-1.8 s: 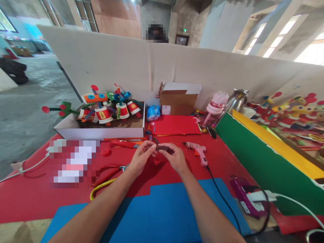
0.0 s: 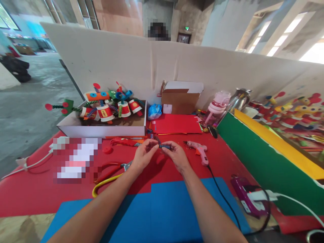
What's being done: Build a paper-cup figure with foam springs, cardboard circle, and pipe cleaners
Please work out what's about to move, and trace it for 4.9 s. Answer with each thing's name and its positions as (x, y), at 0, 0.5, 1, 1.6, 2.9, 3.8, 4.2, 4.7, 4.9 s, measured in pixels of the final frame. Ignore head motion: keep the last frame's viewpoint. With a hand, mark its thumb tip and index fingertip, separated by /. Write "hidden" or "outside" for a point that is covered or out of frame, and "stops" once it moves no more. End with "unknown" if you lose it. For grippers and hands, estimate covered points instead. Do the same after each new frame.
striped foam spring: (166, 146) (155, 141) (163, 150) (159, 140) (154, 137) stops
left hand: (159, 146)/(158, 144) (156, 145)/(155, 144) (157, 156)/(159, 158) (159, 148)/(156, 149) (173, 172)/(168, 176) (170, 166)/(169, 168) (169, 166)/(169, 167) (165, 167)/(170, 167) (166, 169)/(172, 169)
right hand: (161, 148)/(162, 145) (172, 138)/(170, 141) (165, 146)/(162, 145) (169, 141)/(166, 142) (159, 147)/(156, 140) (167, 141)/(164, 144) (174, 139)/(169, 135) (148, 168)/(142, 167) (155, 155)/(149, 157)

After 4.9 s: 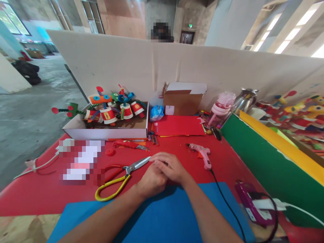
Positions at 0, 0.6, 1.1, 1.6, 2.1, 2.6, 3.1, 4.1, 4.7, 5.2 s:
brown cardboard sheet: (183, 103) (183, 103) (183, 103) (185, 102) (173, 81) (149, 175) (164, 176) (166, 175) (166, 174) (165, 172)
scissors with red and yellow handles: (122, 174) (122, 174) (122, 174) (122, 174) (122, 174) (122, 174) (122, 174) (123, 162) (130, 154) (127, 157)
left hand: (167, 173)/(173, 173) (172, 171)/(170, 173) (161, 100)/(163, 102) (170, 97)/(172, 93) (151, 91)/(150, 93) (121, 169)/(123, 165) (129, 160)/(134, 162) (129, 159)/(134, 158) (135, 155)/(141, 152) (143, 176)/(149, 173)
right hand: (156, 160)/(150, 161) (171, 144)/(167, 145) (168, 146)/(163, 149) (167, 147)/(161, 152) (169, 145)/(164, 149) (186, 176)/(174, 171) (156, 189)/(155, 170) (156, 184)/(158, 167) (155, 182)/(158, 165) (158, 183)/(159, 165)

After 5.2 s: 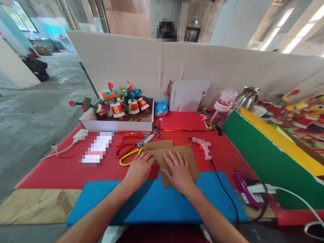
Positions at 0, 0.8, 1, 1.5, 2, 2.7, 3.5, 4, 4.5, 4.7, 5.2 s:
red and white paper cup: hidden hidden hidden (105, 94) (104, 87) (129, 124) (181, 146) (158, 155) (153, 159) stops
left hand: (150, 163)/(155, 161) (94, 87)/(96, 85) (99, 92)/(100, 91) (103, 98)/(104, 98) (101, 86)/(99, 88) (115, 127)/(115, 130) (142, 150)/(146, 150) (140, 174)/(152, 167) (134, 169)/(143, 168) (134, 169)/(142, 168) (137, 161)/(145, 151)
right hand: (163, 170)/(164, 155) (170, 154)/(165, 153) (170, 154)/(165, 154) (170, 155)/(165, 157) (169, 156)/(165, 158) (173, 150)/(169, 149) (181, 148)/(187, 138) (159, 155)/(159, 143) (152, 163)/(147, 148) (152, 163)/(148, 149) (152, 166)/(153, 148)

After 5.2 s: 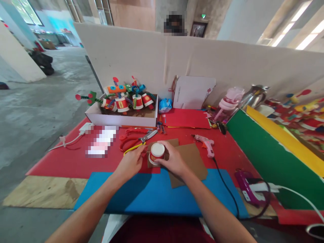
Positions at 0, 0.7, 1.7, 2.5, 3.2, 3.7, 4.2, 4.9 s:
left hand: (140, 155)/(149, 146) (140, 163)/(148, 151) (147, 153)/(160, 144) (152, 159)/(164, 155) (137, 128)/(139, 130) (142, 129)/(141, 131) unknown
right hand: (155, 161)/(156, 143) (157, 162)/(158, 142) (158, 159)/(158, 140) (162, 158)/(159, 148) (160, 158)/(158, 154) stops

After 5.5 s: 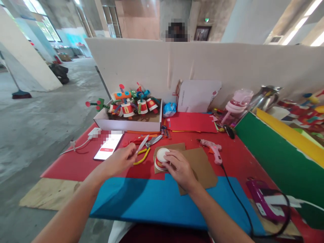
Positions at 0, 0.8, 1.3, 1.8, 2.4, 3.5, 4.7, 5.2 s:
white pen: (142, 145) (142, 148) (127, 154) (141, 149) (148, 148) (147, 149) (146, 177) (147, 180)
left hand: (138, 154)/(135, 156) (138, 157)/(139, 153) (133, 155)/(134, 154) (143, 142)/(144, 151) (151, 144)/(151, 153) (149, 143)/(150, 151) (148, 174)/(154, 172) (151, 178)/(155, 176)

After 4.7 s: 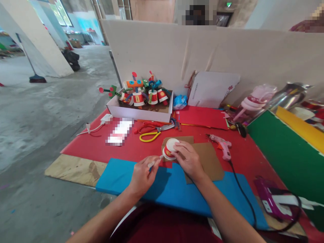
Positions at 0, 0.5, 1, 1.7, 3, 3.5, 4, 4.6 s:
white pen: (156, 163) (157, 167) (162, 171) (169, 145) (176, 129) (170, 129) (168, 128) (172, 128)
left hand: (158, 161)/(163, 160) (161, 165)/(164, 164) (165, 171)/(169, 168) (170, 147)/(176, 141) (164, 143)/(173, 136) (164, 143)/(174, 138) (166, 144)/(174, 137) (166, 144)/(171, 140)
right hand: (174, 152)/(171, 149) (174, 152)/(172, 150) (174, 152)/(171, 150) (176, 152)/(172, 149) (170, 132)/(173, 133) (165, 136)/(165, 136) (163, 137)/(163, 137) (167, 136)/(167, 136)

